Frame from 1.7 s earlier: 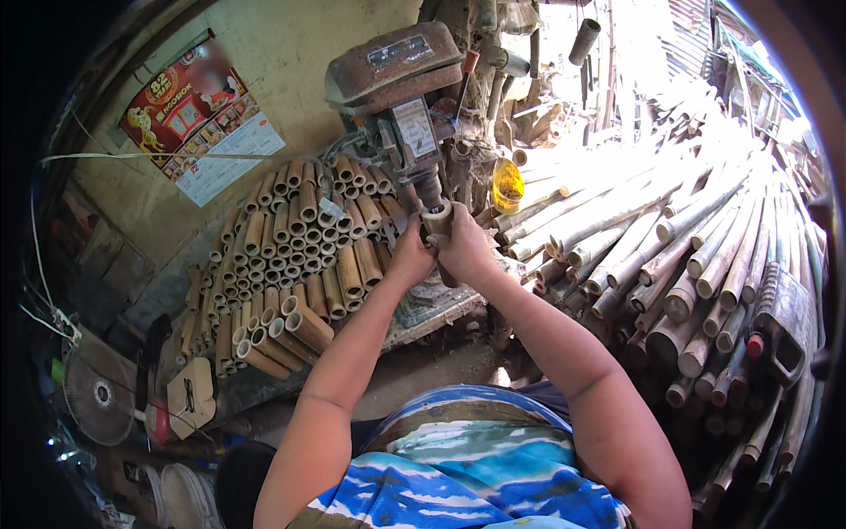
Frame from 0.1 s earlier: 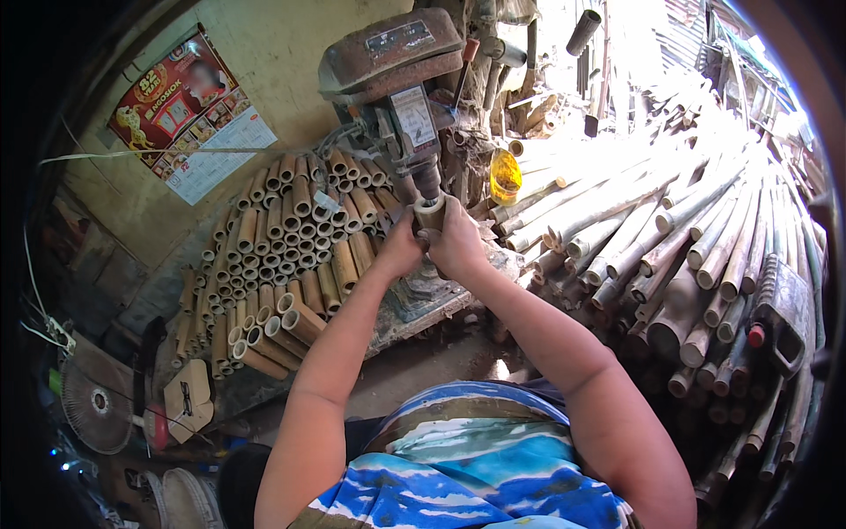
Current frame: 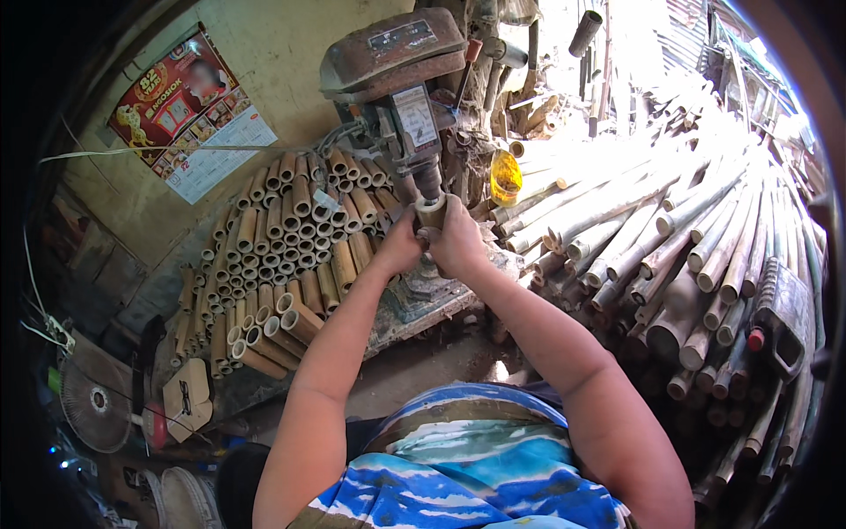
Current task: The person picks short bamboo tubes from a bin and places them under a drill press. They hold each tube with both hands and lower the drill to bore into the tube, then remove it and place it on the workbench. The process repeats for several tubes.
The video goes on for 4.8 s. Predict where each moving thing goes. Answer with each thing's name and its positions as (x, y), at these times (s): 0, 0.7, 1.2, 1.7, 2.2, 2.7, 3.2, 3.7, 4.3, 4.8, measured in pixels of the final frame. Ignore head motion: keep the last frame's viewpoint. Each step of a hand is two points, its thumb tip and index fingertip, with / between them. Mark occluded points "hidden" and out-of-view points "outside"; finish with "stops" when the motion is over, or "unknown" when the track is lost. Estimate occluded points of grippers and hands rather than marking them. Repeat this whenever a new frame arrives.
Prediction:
short thick-walled bamboo tube: (434, 226) (445, 238) (440, 234) (445, 247) (442, 234) (446, 240) (449, 275) (444, 313) (468, 299) (457, 255)
left hand: (431, 237)/(427, 205) (435, 245)/(434, 212) (435, 244)/(433, 209) (440, 254)/(434, 222) (438, 242)/(432, 209) (440, 247)/(430, 208) (447, 275)/(435, 245) (450, 322)/(433, 287) (469, 332)/(443, 286) (458, 259)/(443, 230)
right hand: (431, 228)/(446, 201) (441, 237)/(456, 210) (434, 236)/(450, 209) (443, 251)/(456, 227) (436, 231)/(450, 208) (441, 238)/(457, 211) (442, 267)/(456, 244) (457, 304)/(452, 288) (465, 278)/(467, 270) (452, 256)/(465, 221)

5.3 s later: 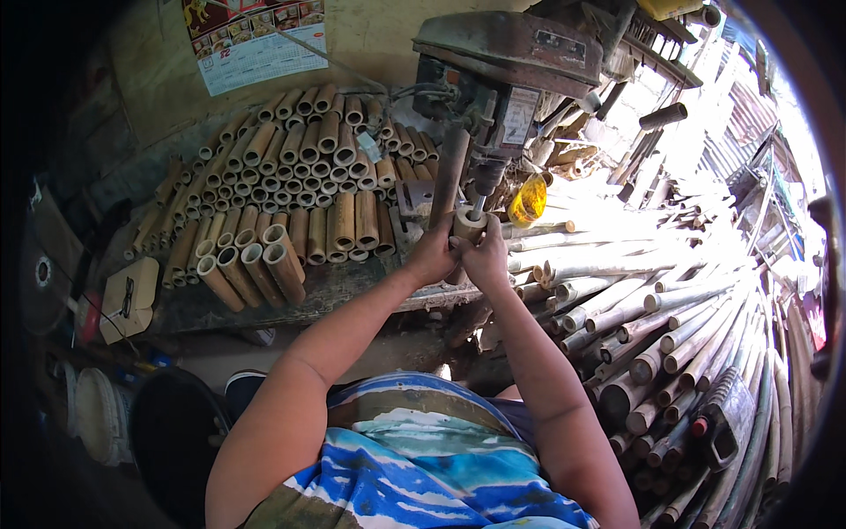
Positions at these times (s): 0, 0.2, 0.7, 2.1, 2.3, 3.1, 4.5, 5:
short thick-walled bamboo tube: (464, 241) (466, 239) (469, 242) (466, 230) (469, 230) (465, 232) (455, 224) (465, 211)
right hand: (458, 241)/(482, 216) (461, 238)/(483, 215) (462, 240)/(486, 218) (462, 227)/(482, 208) (466, 226)/(488, 209) (466, 231)/(485, 208) (457, 237)/(480, 209) (464, 222)/(486, 199)

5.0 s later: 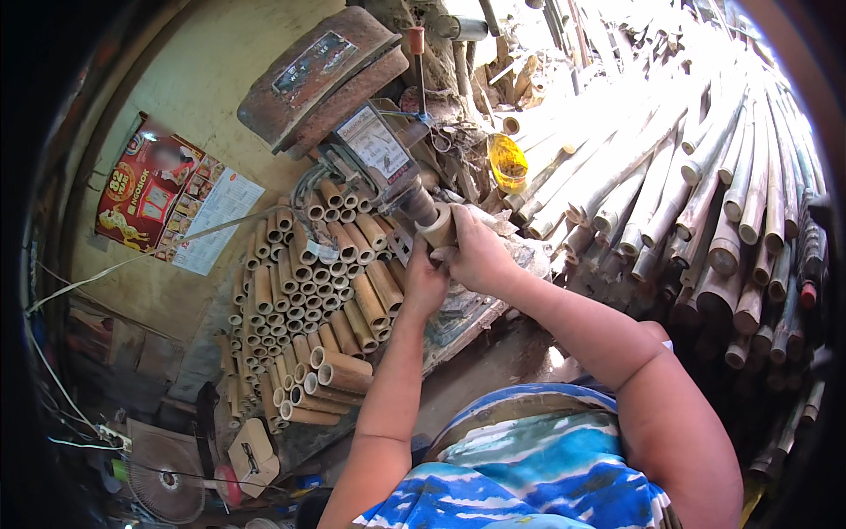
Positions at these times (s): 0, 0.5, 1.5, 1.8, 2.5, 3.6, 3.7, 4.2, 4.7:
short thick-walled bamboo tube: (442, 235) (439, 246) (448, 240) (442, 247) (456, 243) (455, 257) stops
left hand: (453, 253)/(438, 219) (453, 264)/(435, 228) (454, 260)/(442, 223) (451, 269)/(434, 227) (456, 266)/(446, 228) (458, 274)/(444, 238) (456, 277)/(442, 241) (460, 267)/(446, 231) (457, 272)/(437, 239)
right hand: (445, 249)/(449, 211) (450, 262)/(452, 220) (457, 254)/(462, 216) (452, 265)/(457, 222) (464, 259)/(467, 216) (462, 275)/(468, 234) (460, 278)/(467, 234) (460, 266)/(468, 232) (456, 268)/(463, 232)

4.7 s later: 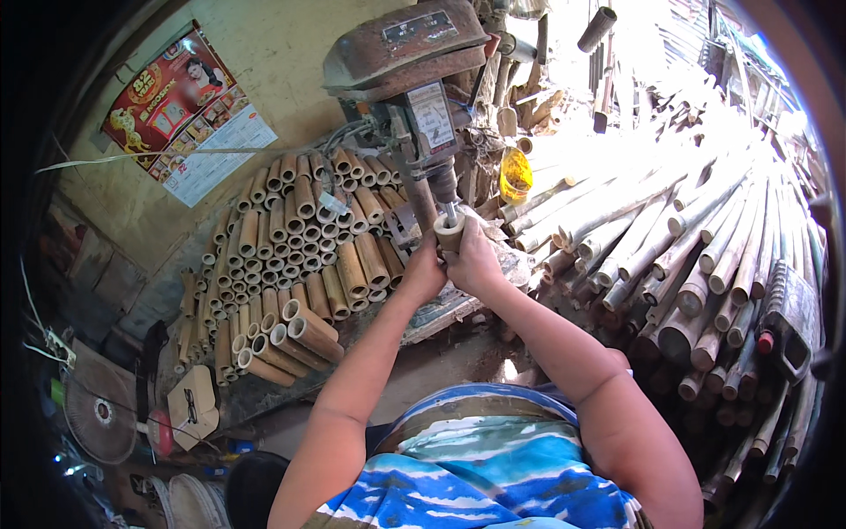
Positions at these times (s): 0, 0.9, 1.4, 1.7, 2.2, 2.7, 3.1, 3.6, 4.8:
short thick-walled bamboo tube: (451, 242) (440, 319) (422, 340) (402, 343) (383, 349) (385, 350) (385, 348) (387, 348) (393, 348)
thin bamboo stick: hidden hidden hidden hidden (499, 237) (505, 239) (505, 292) (434, 328) (400, 269)
left hand: (449, 258)/(438, 224) (445, 352)/(420, 312) (431, 347)/(404, 319) (423, 348)/(402, 330) (365, 337)/(386, 332) (363, 334)/(389, 330) (362, 333)/(389, 330) (365, 331)/(390, 331) (373, 329)/(393, 327)
right hand: (450, 254)/(465, 223) (438, 335)/(440, 294) (419, 359)/(400, 327) (436, 338)/(423, 315) (504, 264)/(513, 257) (518, 270)/(516, 269) (525, 332)/(520, 331) (401, 328)/(406, 330) (383, 324)/(384, 320)

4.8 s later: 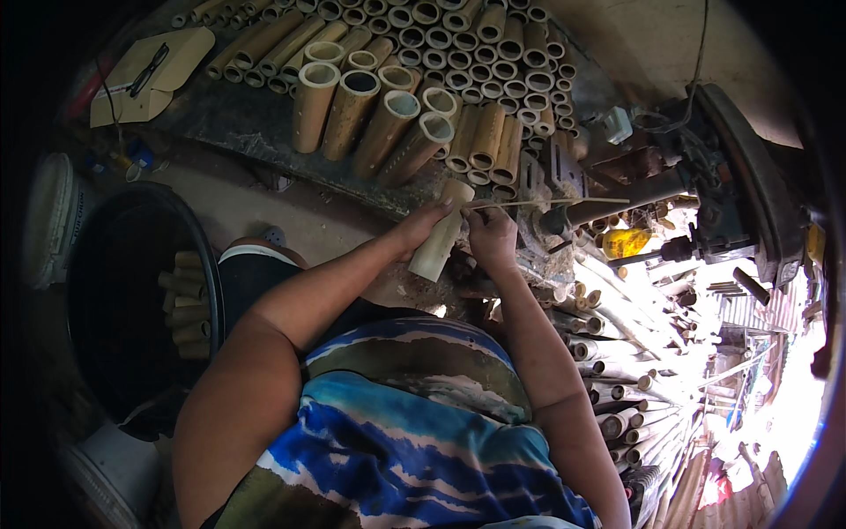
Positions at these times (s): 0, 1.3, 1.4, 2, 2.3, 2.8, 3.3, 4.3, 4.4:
thin bamboo stick: (545, 202) (554, 208) (554, 207) (544, 206) (550, 210) (546, 212) (544, 216) (540, 228) (544, 224)
right hand: (469, 210)/(469, 207) (474, 215)/(475, 213) (475, 216)/(476, 214) (463, 221)/(465, 220) (470, 224)/(469, 221) (465, 228)/(465, 225) (461, 234)/(462, 231) (460, 239)/(459, 235) (466, 236)/(465, 233)

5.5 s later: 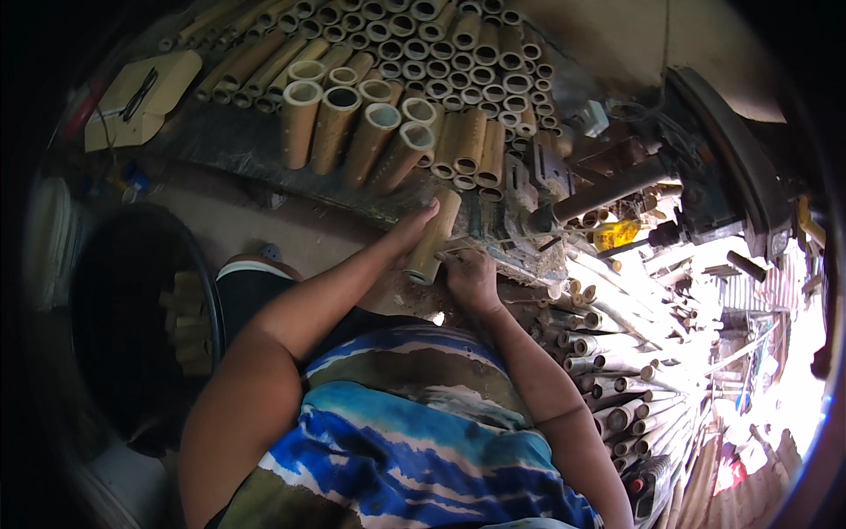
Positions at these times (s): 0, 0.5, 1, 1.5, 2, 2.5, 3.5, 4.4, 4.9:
short thick-walled bamboo tube: (434, 237) (427, 233) (447, 222) (449, 125) stops
short hollow bamboo tube: (402, 159) (402, 159) (402, 159) (402, 159) (402, 159) (402, 171) (544, 271) (552, 269) (579, 256)
thin bamboo stick: (509, 246) (542, 299) (553, 249) hidden hidden hidden hidden hidden hidden
left hand: (433, 201)/(447, 224) (425, 199)/(442, 224) (448, 208)/(453, 215) (446, 140)/(448, 94) (437, 150)/(424, 119) (400, 156)/(398, 130) (542, 246)/(545, 229) (523, 249)/(523, 221) (578, 257)/(583, 229)
right hand: (442, 253)/(443, 249) (507, 312)/(508, 312) (540, 266)/(542, 271) (532, 302)/(532, 305) (517, 331)/(518, 335) (515, 333)/(517, 335) (535, 263)/(555, 251) (544, 262)/(561, 254) (576, 260)/(591, 247)

